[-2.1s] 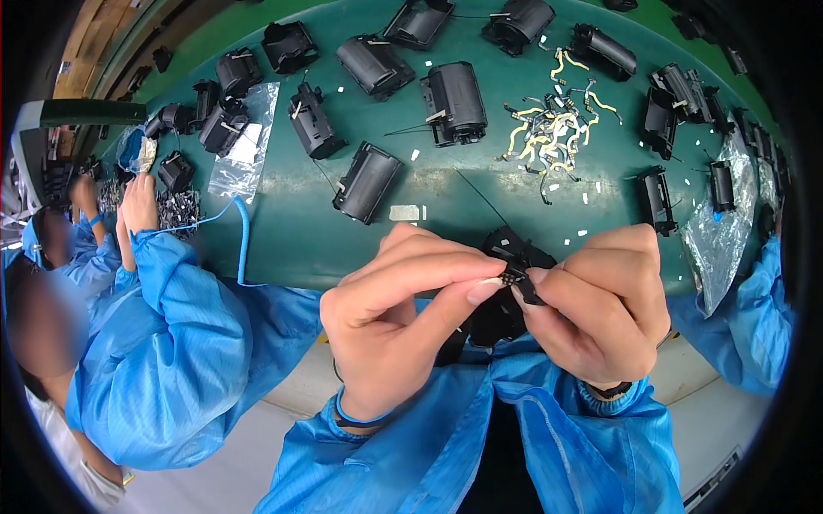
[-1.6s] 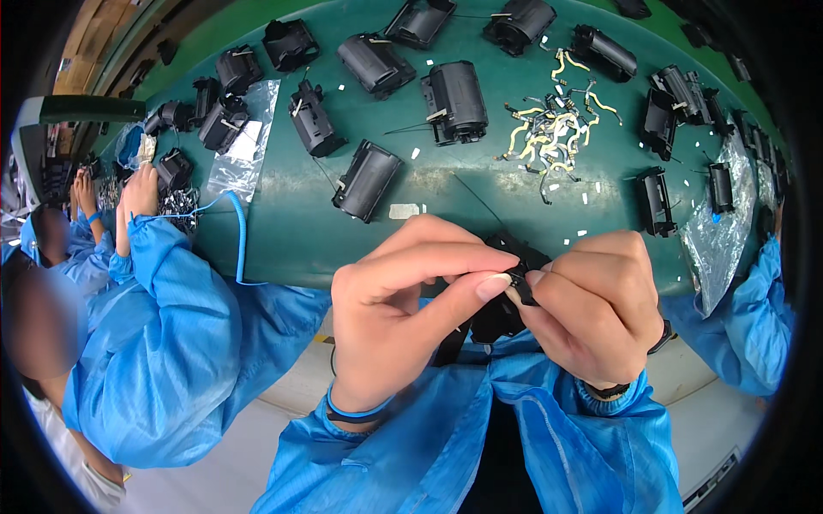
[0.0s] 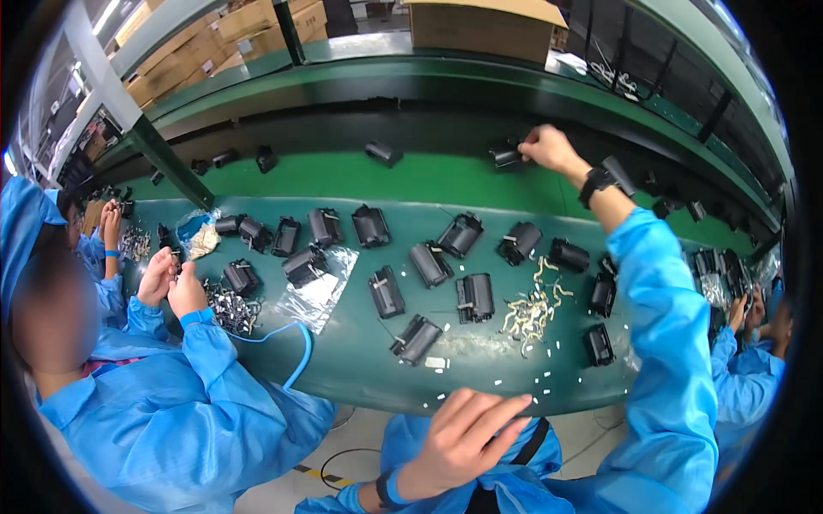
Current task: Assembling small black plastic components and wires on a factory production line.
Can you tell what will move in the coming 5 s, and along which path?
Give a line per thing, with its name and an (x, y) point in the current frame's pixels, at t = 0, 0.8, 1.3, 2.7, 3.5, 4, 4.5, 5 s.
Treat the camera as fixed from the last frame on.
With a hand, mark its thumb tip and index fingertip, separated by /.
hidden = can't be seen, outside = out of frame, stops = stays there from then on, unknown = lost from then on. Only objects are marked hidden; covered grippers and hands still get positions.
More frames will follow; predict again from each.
black plastic housing: (382, 153) (462, 135) (487, 375) (492, 348) stops
yellow flex cable with connector: hidden hidden hidden (539, 358) (541, 337) (540, 351) (538, 360) (534, 361)
left hand: (520, 418)/(522, 396) (453, 384)/(457, 361) (493, 404)/(481, 369) (526, 372)/(527, 352) (520, 347)/(532, 339) (526, 355)/(529, 352) (527, 371)/(529, 359) (518, 373)/(522, 363)
right hand: (522, 151)/(526, 153) (459, 142)/(454, 158) (495, 377)/(497, 397) (541, 369)/(552, 343) (562, 346)/(568, 337) (544, 360)/(546, 345) (543, 360)/(546, 351) (541, 365)/(545, 352)

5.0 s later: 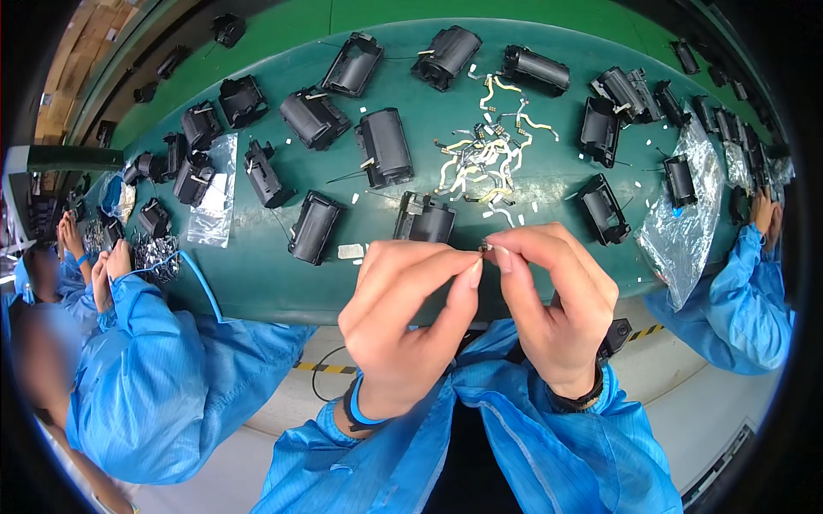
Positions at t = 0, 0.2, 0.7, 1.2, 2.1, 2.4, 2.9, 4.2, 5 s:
black plastic housing: (423, 221) (423, 221) (423, 221) (423, 221) (423, 221) (423, 221) (423, 221) (395, 270) (396, 223)
yellow flex cable with connector: (485, 248) (474, 261) (510, 298) (501, 314) (388, 301) (400, 312) (469, 258) (519, 316) (454, 319)
left hand: (462, 267)/(461, 254) (456, 276)/(456, 264) (482, 319)/(490, 300) (466, 332)/(483, 310) (400, 324)/(397, 315) (415, 343)/(415, 325) (437, 319)/(422, 299) (370, 259)/(352, 221) (364, 213)/(385, 166)
right hand: (501, 254)/(503, 235) (555, 279)/(553, 269) (543, 301)/(534, 283) (511, 328)/(514, 313) (463, 274)/(459, 248) (464, 314)/(461, 292) (500, 267)/(507, 257) (562, 334)/(575, 311) (505, 334)/(508, 321)

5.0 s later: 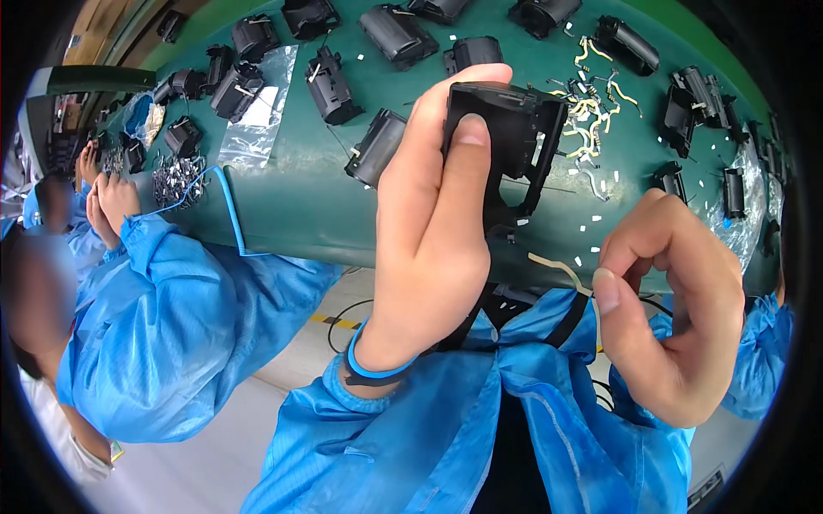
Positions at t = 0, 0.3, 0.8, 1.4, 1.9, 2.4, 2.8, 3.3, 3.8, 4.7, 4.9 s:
black plastic housing: (504, 148) (508, 134) (518, 137) (506, 130) (492, 124) (498, 137) (492, 144) (506, 136) (508, 139) (527, 164) (525, 158)
yellow flex cable with connector: (559, 269) (551, 255) (538, 259) (514, 228) hidden hidden hidden (571, 146) (559, 117) (558, 150) (547, 140)
left hand: (477, 124)/(506, 80) (465, 132)/(482, 65) (479, 158)/(500, 79) (474, 145)/(462, 67) (471, 142)/(446, 75) (515, 133)/(485, 102) (489, 136)/(459, 111) (499, 137)/(479, 105) (509, 143)/(478, 106) (540, 164)/(540, 127) (535, 158)/(534, 123)
right hand: (613, 293)/(621, 278) (598, 278)/(610, 262) (573, 260)/(584, 248) (535, 239)/(546, 227) (535, 221)/(535, 204) (576, 185)/(565, 161) (571, 169)/(576, 134) (578, 177)/(576, 127) (569, 182)/(576, 110) (565, 185)/(578, 142) (559, 185)/(567, 137)

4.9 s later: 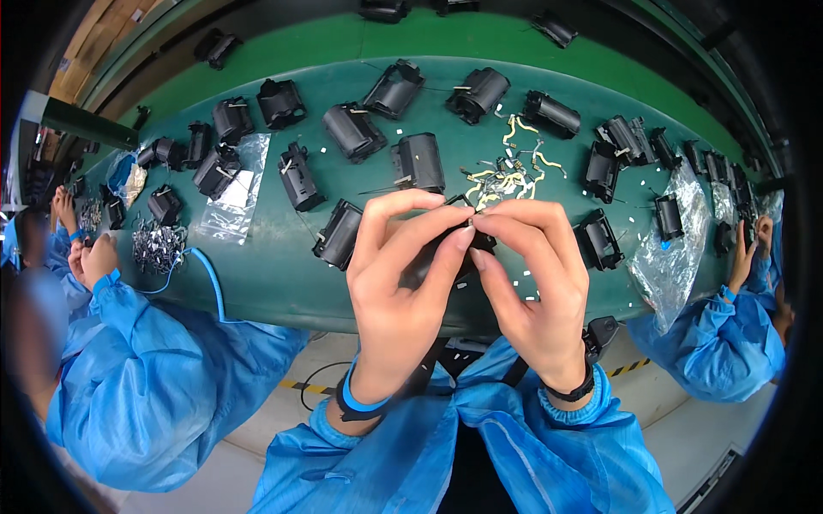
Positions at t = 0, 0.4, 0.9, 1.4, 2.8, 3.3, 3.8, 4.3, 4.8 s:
black plastic housing: (450, 242) (448, 243) (455, 251) (471, 298) (451, 293) (440, 298) (434, 299) (448, 291) (465, 282)
yellow flex cable with connector: (471, 222) (469, 221) (464, 233) (486, 251) (488, 284) (480, 294) (455, 287) (459, 281) (469, 292)
left hand: (463, 237)/(459, 211) (455, 235)/(458, 213) (452, 247)/(448, 224) (451, 269)/(453, 230) (493, 319)/(446, 240) (458, 316)/(443, 270) (452, 299)/(439, 262) (436, 296)/(432, 284) (449, 298)/(442, 286)
right hand: (484, 254)/(484, 220) (478, 270)/(484, 225) (477, 263)/(493, 229) (486, 268)/(501, 244) (501, 279)/(509, 253) (489, 287)/(484, 267) (468, 298)/(473, 278) (473, 300)/(476, 275) (478, 300)/(491, 289)

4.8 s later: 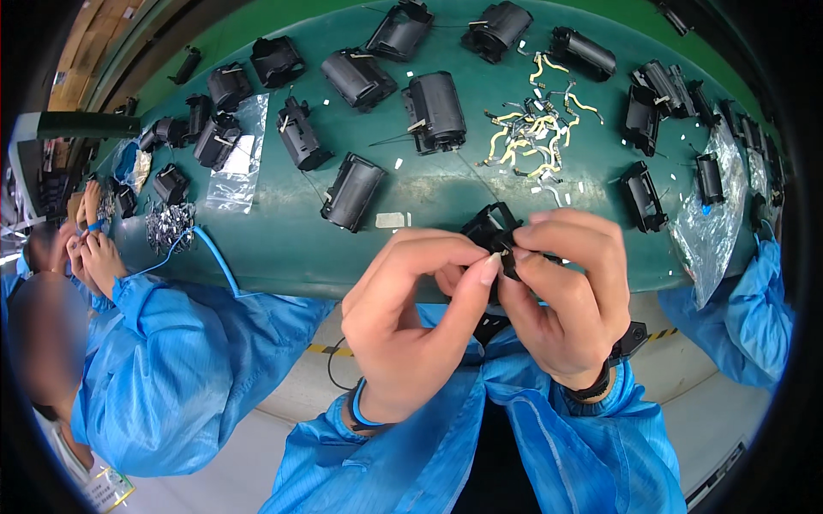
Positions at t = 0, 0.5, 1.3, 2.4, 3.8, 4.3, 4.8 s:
black plastic housing: (491, 244) (492, 250) (489, 258) (495, 270) (512, 271) (502, 275) (493, 278)
yellow flex cable with connector: (496, 256) (496, 263) (487, 278) (496, 276) (513, 277) (509, 275) (505, 272)
left hand: (473, 264)/(464, 250) (499, 284)/(492, 226) (476, 297)/(469, 249) (497, 301)/(480, 225) (494, 289)/(489, 231) (489, 284)/(491, 258) (481, 270)/(492, 242)
right hand: (507, 265)/(522, 253) (506, 276)/(524, 255) (518, 294)/(513, 276) (513, 289)/(521, 261) (524, 287)/(535, 267) (520, 279)/(530, 262) (521, 279)/(528, 259)

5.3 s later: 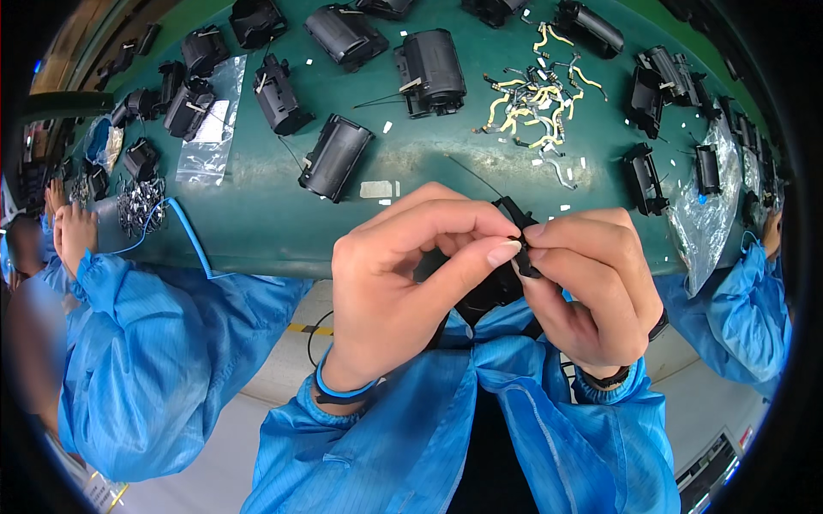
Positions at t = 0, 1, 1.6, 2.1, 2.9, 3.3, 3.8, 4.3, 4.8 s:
black plastic housing: (499, 257) (588, 8) outside hidden hidden hidden hidden hidden hidden
black plastic housing: outside outside outside outside (507, 179) stops
yellow flex cable with connector: (558, 172) (558, 172) (558, 172) (558, 172) (567, 181) (565, 209) (570, 211) (572, 222) (544, 258)
left hand: (493, 245)/(500, 226) (510, 240)/(483, 163) (463, 244)/(470, 224) (375, 253)/(377, 227) (467, 283)/(474, 268) (547, 237)/(552, 187) (544, 222)/(554, 203) (539, 239)/(555, 220) (527, 274)/(559, 265)
right hand: (520, 268)/(540, 245) outside/(621, 4) outside outside (573, 199)/(579, 193) (560, 248)/(575, 235) (570, 232)/(588, 203) (580, 233)/(589, 211) (595, 264)/(606, 249)

